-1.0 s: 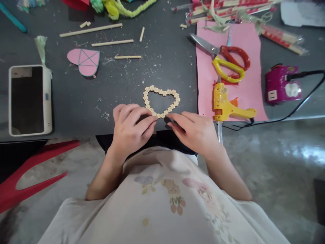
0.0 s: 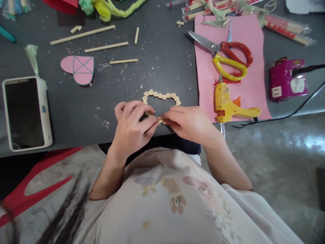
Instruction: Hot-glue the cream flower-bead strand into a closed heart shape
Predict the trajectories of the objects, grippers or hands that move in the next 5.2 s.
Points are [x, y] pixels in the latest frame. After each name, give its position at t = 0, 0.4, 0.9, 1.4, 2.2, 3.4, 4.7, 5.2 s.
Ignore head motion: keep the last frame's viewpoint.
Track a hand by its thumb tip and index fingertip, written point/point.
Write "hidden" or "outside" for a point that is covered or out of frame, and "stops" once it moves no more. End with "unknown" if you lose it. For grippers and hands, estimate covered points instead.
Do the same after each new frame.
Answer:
cream flower-bead heart: [161, 106] [161, 106] [161, 107] [162, 109] [162, 109] [160, 107] [151, 102] [149, 103]
left hand: [158, 122]/[159, 121] [154, 122]/[159, 120] [146, 120]/[154, 116] [147, 119]/[153, 117] [137, 116]/[144, 110] [147, 92]/[148, 94] [134, 94]/[137, 89] [131, 95]/[135, 89]
right hand: [167, 119]/[166, 123] [184, 116]/[183, 118] [193, 109]/[185, 99] [192, 123]/[184, 111] [185, 123]/[187, 120] [176, 98]/[176, 95] [173, 88]/[167, 81] [166, 98]/[164, 83]

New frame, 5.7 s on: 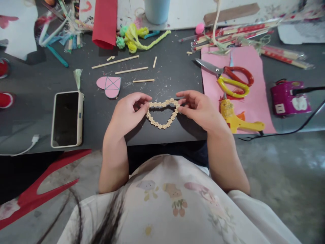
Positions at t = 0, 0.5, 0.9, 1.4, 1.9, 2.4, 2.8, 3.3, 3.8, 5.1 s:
left hand: [147, 105]/[151, 101] [147, 105]/[150, 100] [147, 106]/[151, 101] [146, 106]/[149, 101] [147, 106]/[149, 101] [146, 106]/[149, 101] [146, 106]/[148, 102] [145, 108]/[146, 103] [143, 110]/[142, 106] [143, 110]/[145, 105]
right hand: [177, 109]/[175, 96] [180, 104]/[178, 92] [179, 113]/[176, 98] [180, 118]/[168, 101] [178, 116]/[171, 102] [177, 113]/[175, 114] [193, 104]/[192, 105] [172, 125]/[170, 122] [168, 123]/[167, 125] [177, 110]/[175, 104]

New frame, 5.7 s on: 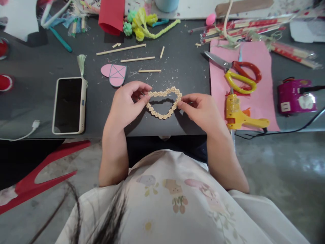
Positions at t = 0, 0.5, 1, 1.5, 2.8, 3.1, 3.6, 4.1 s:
cream flower-bead heart: [164, 104] [171, 105] [172, 115] stops
left hand: [149, 97]/[152, 90] [156, 98]/[159, 93] [160, 108]/[161, 103] [153, 105]/[157, 99] [162, 133]/[171, 125] [164, 130]/[169, 126] [166, 131]/[170, 125] [169, 129]/[172, 128]
right hand: [177, 103]/[177, 104] [183, 102]/[185, 106] [184, 110]/[186, 114] [190, 112]/[186, 113] [178, 131]/[174, 132] [177, 128]/[174, 129] [184, 128]/[186, 132] [176, 147]/[171, 150]

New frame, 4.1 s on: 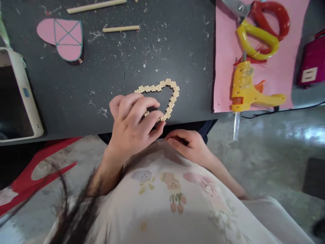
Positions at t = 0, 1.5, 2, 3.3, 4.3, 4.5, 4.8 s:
cream flower-bead heart: [157, 100] [158, 101] [159, 103] [154, 118] stops
left hand: [158, 119]/[161, 118] [139, 91]/[140, 92] [139, 94]/[143, 95] [136, 109]/[140, 103] [155, 138]/[152, 139] [157, 137]/[152, 137] [162, 137]/[155, 137]
right hand: [168, 140]/[164, 142] [171, 84]/[170, 81] [174, 86]/[172, 84] [159, 142]/[158, 133] [162, 133]/[163, 134] stops

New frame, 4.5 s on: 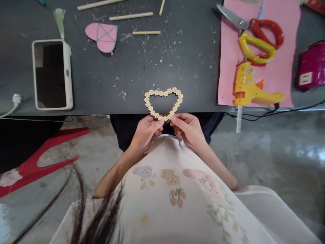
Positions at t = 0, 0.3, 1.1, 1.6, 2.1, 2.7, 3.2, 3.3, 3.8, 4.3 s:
left hand: [166, 120]/[161, 122] [171, 119]/[164, 122] [171, 127]/[164, 123] [173, 122]/[167, 124] [174, 119]/[164, 126] [174, 122]/[161, 133] [174, 124]/[161, 133] [174, 124]/[161, 133] [172, 124]/[163, 128] [174, 129]/[164, 128]
right hand: [171, 117]/[171, 121] [172, 118]/[171, 120] [173, 118]/[172, 119] [172, 117]/[174, 122] [170, 118]/[167, 120] [169, 121]/[165, 121] [169, 120]/[168, 122] [170, 120]/[170, 122] [182, 121]/[186, 124] [191, 122]/[191, 130]

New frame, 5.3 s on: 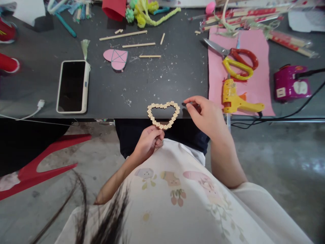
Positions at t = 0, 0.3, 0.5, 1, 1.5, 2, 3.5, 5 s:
cream flower-bead heart: [164, 115] [163, 115] [163, 115] [164, 114] [164, 114] [166, 112] [169, 105] [171, 105]
left hand: [166, 131]/[159, 135] [159, 129]/[159, 133] [154, 121]/[161, 131] [156, 118]/[163, 129] [155, 116]/[163, 128] [157, 115]/[165, 127] [160, 121]/[156, 132] [158, 110]/[163, 103]
right hand: [188, 106]/[184, 104] [180, 103]/[176, 101] [177, 105]/[174, 103] [177, 106]/[175, 104] [177, 106]/[175, 103] [183, 99]/[177, 99] [192, 92]/[187, 94] [187, 99]/[182, 99]

